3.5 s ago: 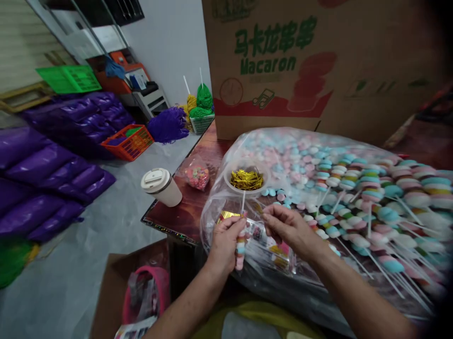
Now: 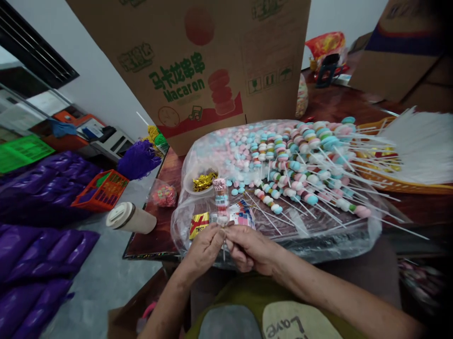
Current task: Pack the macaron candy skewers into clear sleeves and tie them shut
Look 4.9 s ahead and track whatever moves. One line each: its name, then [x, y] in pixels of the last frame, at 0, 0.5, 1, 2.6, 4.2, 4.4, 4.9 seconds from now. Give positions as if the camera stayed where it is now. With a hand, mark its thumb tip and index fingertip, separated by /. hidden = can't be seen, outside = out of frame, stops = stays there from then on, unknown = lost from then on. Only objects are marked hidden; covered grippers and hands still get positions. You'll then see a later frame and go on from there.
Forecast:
pastel macaron candy skewer: [268, 201] [268, 201] [268, 201] [273, 211] [253, 244] [249, 241] [240, 250]
clear printed plastic sleeve: hidden hidden [228, 216] [232, 220] [254, 244] [251, 245] [243, 247]
left hand: [226, 234]/[231, 243] [255, 240]/[250, 240] [227, 206]/[231, 206] [223, 226]/[227, 231] [262, 267]/[254, 256] unknown

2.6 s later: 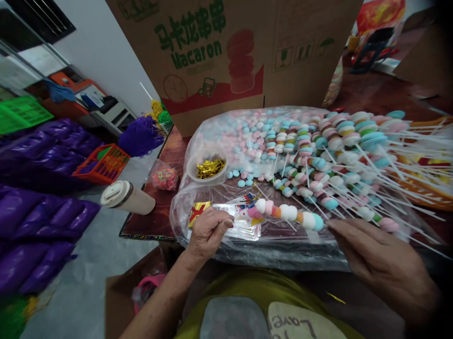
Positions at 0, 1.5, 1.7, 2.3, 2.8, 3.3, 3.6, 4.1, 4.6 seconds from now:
pastel macaron candy skewer: [289, 213] [259, 244] [256, 241] [246, 250] [241, 246] [242, 263] [234, 274] [227, 253] [221, 238]
clear printed plastic sleeve: [241, 217] [261, 245] [258, 246] [251, 249] [240, 244] [239, 264] [231, 275] [241, 235] [217, 238]
left hand: [230, 222]/[233, 227] [269, 273]/[259, 257] unknown
right hand: [340, 241]/[327, 227] [297, 242]/[293, 250] [290, 235]/[285, 240] [278, 240]/[282, 247] [258, 223]/[260, 219] [255, 223]/[258, 230] [257, 248]/[240, 243] [245, 223]/[251, 236] [244, 208]/[246, 213]

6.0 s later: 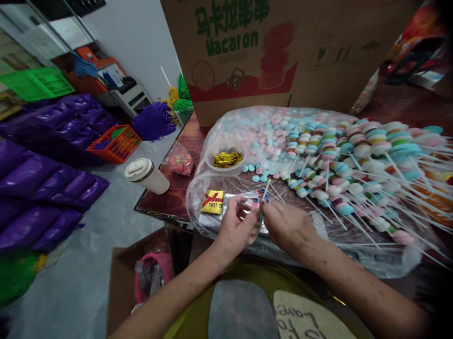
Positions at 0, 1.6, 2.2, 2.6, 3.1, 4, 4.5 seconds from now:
pastel macaron candy skewer: hidden [300, 185] [300, 185] [300, 185] [300, 185] [303, 215] [311, 223]
clear printed plastic sleeve: hidden [253, 199] [265, 215] [263, 217] [264, 213] [257, 202] [264, 211]
left hand: [260, 210]/[250, 205] [254, 193]/[259, 195] [268, 217]/[264, 224] [270, 217]/[263, 221] [267, 217]/[259, 218] [248, 207]/[251, 213] [254, 212]/[255, 219]
right hand: [269, 213]/[269, 221] [351, 240]/[356, 221] [277, 212]/[275, 216] [278, 203]/[285, 221] [276, 205]/[285, 223] [353, 237]/[339, 231] [374, 242]/[351, 236]

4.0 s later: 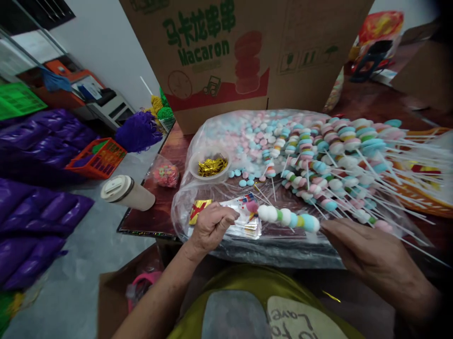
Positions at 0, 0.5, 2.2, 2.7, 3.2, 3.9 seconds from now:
pastel macaron candy skewer: [288, 218] [297, 225] [300, 226] [288, 229] [276, 232] hidden
clear printed plastic sleeve: [241, 212] [248, 221] [250, 218] [253, 225] [270, 232] hidden
left hand: [232, 219]/[237, 223] [238, 224]/[240, 230] [241, 222]/[241, 228] [251, 223]/[241, 227] [280, 256]/[263, 231] [295, 254]/[291, 218]
right hand: [336, 237]/[322, 232] [355, 239]/[335, 235] [352, 243]/[334, 238] unknown

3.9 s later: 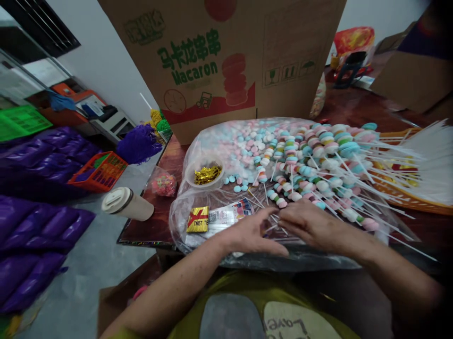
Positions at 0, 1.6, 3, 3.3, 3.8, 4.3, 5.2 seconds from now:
pastel macaron candy skewer: hidden hidden [226, 241] [222, 240] [229, 246] [224, 267] [226, 199]
clear printed plastic sleeve: hidden hidden [226, 241] [222, 240] [229, 246] [224, 267] [226, 201]
gold twist tie: hidden hidden [237, 214] [252, 212] [230, 224] [233, 238] [231, 231]
right hand: [280, 226]/[288, 235] [250, 241]/[234, 235] [236, 222]/[238, 229] [250, 226]/[249, 229] [234, 227]/[243, 239] [234, 245]/[237, 257] [233, 230]/[237, 243]

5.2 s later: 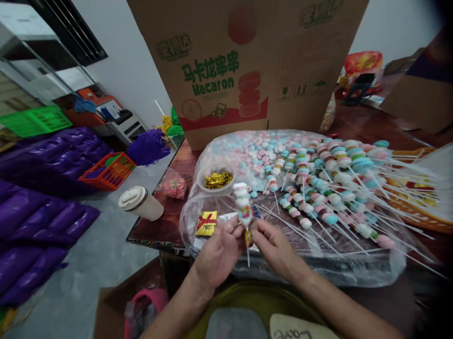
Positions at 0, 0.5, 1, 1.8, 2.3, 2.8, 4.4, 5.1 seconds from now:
pastel macaron candy skewer: [243, 204] [219, 209] hidden hidden hidden hidden hidden hidden
clear printed plastic sleeve: [243, 206] [220, 211] hidden hidden hidden hidden hidden hidden
pastel macaron candy skewer: [295, 213] [295, 213] [295, 213] [295, 213] [295, 213] [295, 213] hidden [310, 210]
clear printed plastic sleeve: hidden hidden [244, 220] [236, 230] [251, 232] [254, 226] stops
left hand: [222, 218]/[249, 218] [230, 217]/[235, 224] [246, 223]/[245, 219] [244, 236]/[239, 233] [253, 240]/[253, 238] [254, 231]/[252, 240] [237, 227]/[242, 222] [245, 232]/[249, 229]
right hand: [249, 235]/[253, 249] [244, 249]/[249, 264] unknown

